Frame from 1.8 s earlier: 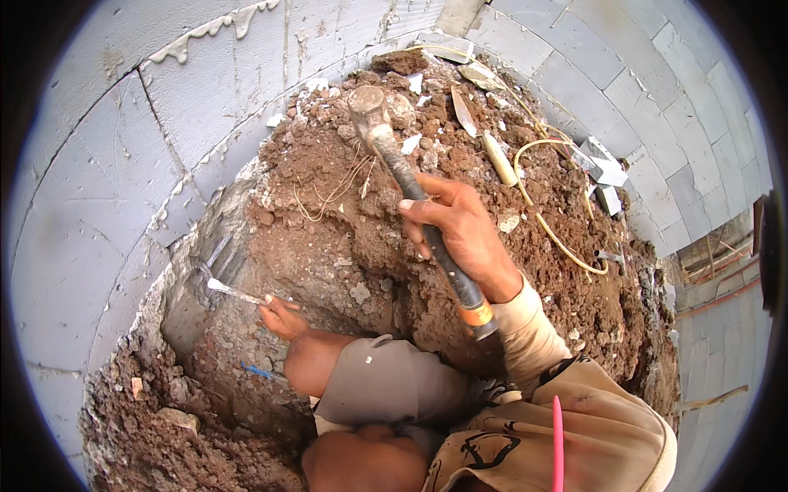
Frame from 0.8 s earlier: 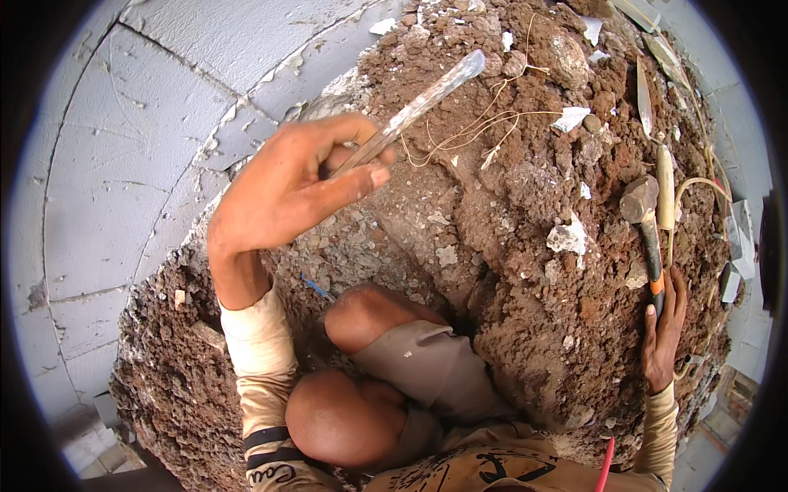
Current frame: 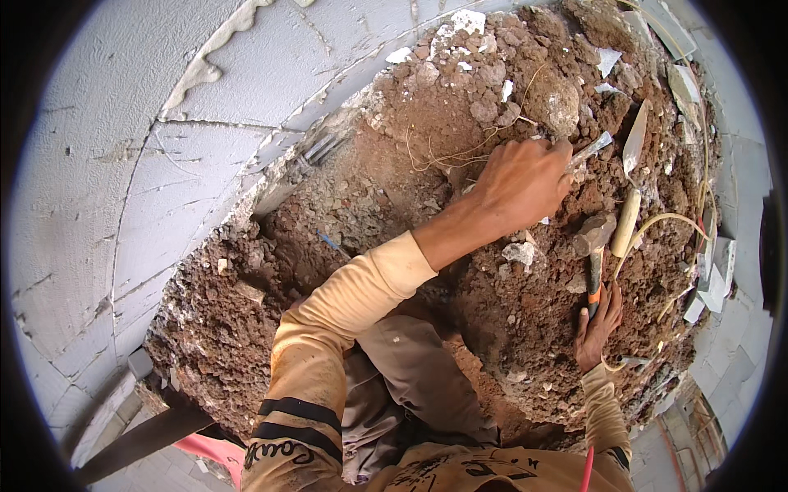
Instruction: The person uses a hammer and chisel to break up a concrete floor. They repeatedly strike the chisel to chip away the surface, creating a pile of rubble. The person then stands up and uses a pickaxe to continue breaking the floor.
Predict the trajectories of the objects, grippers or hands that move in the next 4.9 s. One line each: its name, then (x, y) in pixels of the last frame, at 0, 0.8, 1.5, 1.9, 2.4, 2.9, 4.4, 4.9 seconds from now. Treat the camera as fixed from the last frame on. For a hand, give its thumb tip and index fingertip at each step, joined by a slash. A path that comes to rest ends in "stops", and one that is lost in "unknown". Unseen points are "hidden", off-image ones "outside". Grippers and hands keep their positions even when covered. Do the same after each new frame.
blue-handled chisel: (335, 247) (335, 247) (335, 247) (335, 247) (335, 247) (333, 239) (628, 170) (628, 170)
left hand: (558, 178)/(552, 163) (329, 388)/(335, 387) (429, 479)/(433, 475) (438, 480)/(442, 476) (419, 395)/(424, 391) (350, 244)/(347, 253) (421, 466)/(423, 462) (380, 440)/(385, 431)
right hand: (587, 306)/(605, 283) (582, 303)/(602, 278) (578, 285)/(597, 261) (579, 280)/(601, 257) (580, 292)/(602, 269) (589, 298)/(613, 276) (584, 299)/(608, 271) (543, 474)/(541, 463)

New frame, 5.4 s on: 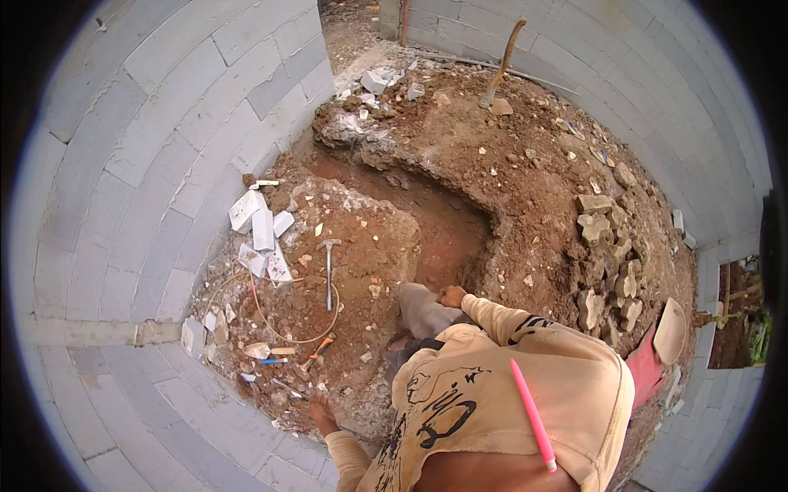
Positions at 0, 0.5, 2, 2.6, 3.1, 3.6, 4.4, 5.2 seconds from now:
hoe with long wooden handle: (504, 66) (504, 66) (504, 66) (501, 70) (510, 72) (510, 68) (499, 111) (432, 134)
left hand: (310, 395)/(314, 390) (350, 366)/(356, 364) (415, 288)/(415, 285) (413, 276)/(415, 275) (398, 246)/(403, 247) (405, 247)/(410, 247) (431, 257)/(430, 259) (404, 215)/(405, 218)
right hand: (436, 295)/(441, 294) (459, 267)/(464, 266) (477, 159)/(476, 161) (505, 28)/(506, 20) (522, 30)/(526, 30) (519, 28)/(523, 22) (509, 105)/(511, 106) (496, 123)/(484, 119)

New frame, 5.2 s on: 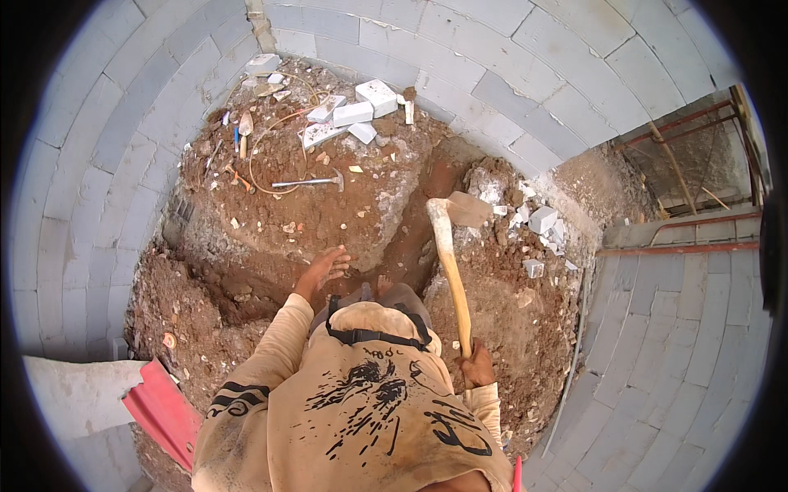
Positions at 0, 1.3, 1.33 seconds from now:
hoe with long wooden handle: (456, 283) (261, 434) (263, 428)
left hand: (338, 249)/(343, 253) (341, 406)/(343, 402) (339, 401)/(341, 397)
right hand: (460, 359)/(468, 344) (263, 374)/(256, 370) (251, 366)/(244, 361)

